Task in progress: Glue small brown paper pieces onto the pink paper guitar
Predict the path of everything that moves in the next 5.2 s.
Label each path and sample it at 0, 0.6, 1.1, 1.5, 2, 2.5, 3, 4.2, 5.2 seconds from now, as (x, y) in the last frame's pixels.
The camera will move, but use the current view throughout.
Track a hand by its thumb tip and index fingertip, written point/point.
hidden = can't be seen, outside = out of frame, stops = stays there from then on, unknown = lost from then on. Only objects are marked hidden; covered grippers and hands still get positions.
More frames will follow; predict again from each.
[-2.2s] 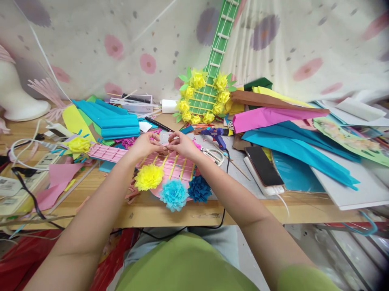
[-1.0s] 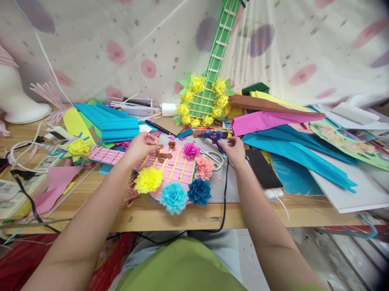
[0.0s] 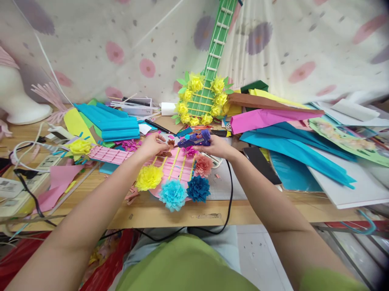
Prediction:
blue hot glue gun: (198, 140) (195, 141) (195, 141) (195, 140) (201, 137) (216, 137) stops
left hand: (173, 149)/(165, 141) (173, 149)/(166, 143) (173, 149)/(165, 143) (174, 150)/(166, 144) (175, 149)/(167, 143) (173, 144)/(163, 140) (168, 127)/(159, 126) (171, 147)/(172, 136) (172, 146)/(174, 138)
right hand: (192, 148)/(191, 143) (191, 150)/(190, 146) (191, 149)/(189, 143) (190, 149)/(188, 142) (196, 143)/(197, 140) (210, 140)/(215, 142) (223, 123)/(231, 122) (180, 143)/(184, 136) (176, 148)/(179, 143)

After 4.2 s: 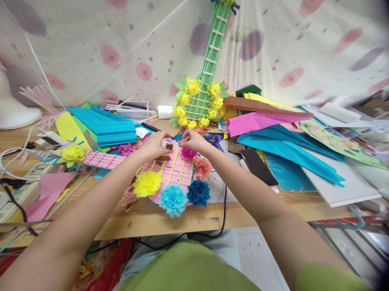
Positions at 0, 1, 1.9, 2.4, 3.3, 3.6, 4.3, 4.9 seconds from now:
blue hot glue gun: (214, 140) (214, 140) (214, 140) (214, 140) (215, 140) (214, 140) (214, 141) (203, 138)
left hand: (169, 151)/(170, 140) (170, 150)/(173, 142) (170, 150)/(172, 141) (156, 142)/(153, 134) (167, 158)/(163, 153) (170, 160)/(166, 153) (170, 159)/(161, 146) (169, 152)/(156, 143)
right hand: (179, 146)/(183, 139) (174, 152)/(177, 147) (173, 150)/(172, 140) (189, 136)/(195, 129) (210, 143)/(217, 142) (209, 143)/(216, 142) (209, 144)/(214, 142) (197, 144)/(197, 142)

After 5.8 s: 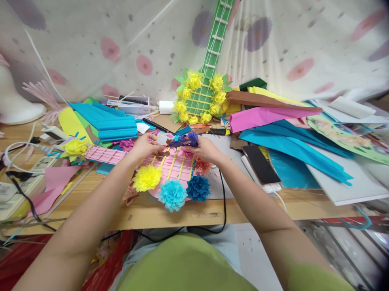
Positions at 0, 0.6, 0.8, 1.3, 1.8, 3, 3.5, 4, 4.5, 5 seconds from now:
blue hot glue gun: (185, 141) (190, 135) (212, 125) (215, 135) stops
pink paper guitar with flowers: (166, 169) (166, 169) (166, 169) (166, 169) (166, 169) (166, 169) (171, 149) stops
left hand: (169, 149)/(156, 140) (168, 149)/(156, 140) (165, 147)/(153, 139) (167, 145)/(155, 138) (168, 141)/(160, 136) (163, 151)/(160, 146) (164, 137)/(160, 133) (157, 129)/(157, 126) (162, 136)/(166, 124) (162, 136)/(166, 123)
right hand: (180, 147)/(181, 143) (184, 141)/(186, 137) (203, 129)/(205, 129) (210, 137)/(219, 134) (167, 145)/(167, 139) (184, 136)/(186, 137) (171, 128)/(175, 127) (170, 132)/(172, 131) stops

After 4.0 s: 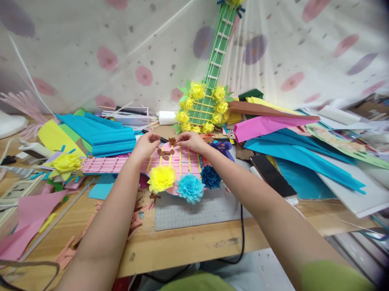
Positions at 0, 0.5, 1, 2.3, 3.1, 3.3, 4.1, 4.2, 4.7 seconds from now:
left hand: (160, 142)/(160, 138) (166, 150)/(170, 136) (166, 150)/(170, 135) (166, 150)/(168, 136) (164, 150)/(166, 136) (164, 150)/(167, 137) (156, 141)/(155, 135) (157, 139)/(155, 137) (175, 152)/(171, 152)
right hand: (175, 145)/(177, 144) (177, 144)/(176, 144) (174, 143)/(174, 142) (175, 142)/(175, 142) (176, 144)/(175, 141) (180, 146)/(176, 139) (190, 136)/(188, 131) (201, 130)/(201, 127) (234, 132)/(234, 135)

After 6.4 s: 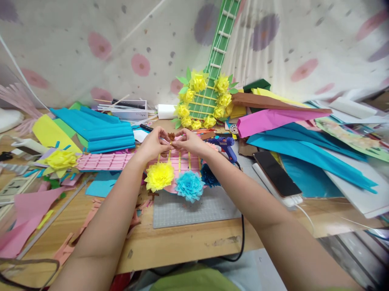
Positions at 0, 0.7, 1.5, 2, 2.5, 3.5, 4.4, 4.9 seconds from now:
blue hot glue gun: (225, 143) (225, 143) (222, 142) (204, 134) (192, 137) (198, 129) (228, 143) (228, 143)
small brown paper leaf piece: (166, 142) (164, 140) (162, 137) (162, 138) (160, 138) stops
left hand: (173, 148)/(166, 137) (171, 144)/(161, 135) (169, 142)/(161, 132) (172, 143)/(160, 134) (170, 143)/(159, 134) (168, 144)/(158, 135) (164, 141)/(153, 128) (165, 143)/(156, 131)
right hand: (171, 144)/(176, 138) (175, 148)/(174, 138) (216, 146)/(218, 145) (198, 143)/(198, 138) (185, 146)/(185, 141) (191, 136)/(193, 134) (229, 130)/(244, 121) (234, 123)/(242, 116)

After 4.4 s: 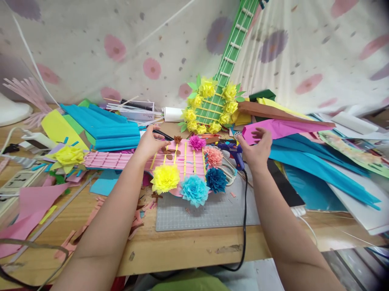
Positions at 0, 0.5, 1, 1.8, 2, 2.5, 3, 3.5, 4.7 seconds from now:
small brown paper leaf piece: (165, 140) (165, 139) (169, 138) (169, 136) (170, 139) (172, 137) (172, 137) (172, 136) (175, 149)
left hand: (171, 143)/(161, 130) (171, 145)/(163, 133) (175, 145)/(166, 133) (174, 144)/(169, 131) (174, 146)/(171, 129) (175, 144)/(173, 128) (176, 142)/(174, 126) (177, 141)/(174, 124) (179, 157)/(180, 149)
right hand: (235, 137)/(251, 128) (242, 130)/(250, 124) (261, 146)/(256, 142) (257, 144)/(256, 143) (257, 144)/(256, 143) (257, 144)/(254, 143) (257, 144)/(253, 143) (258, 144)/(253, 144) (251, 141)/(244, 145)

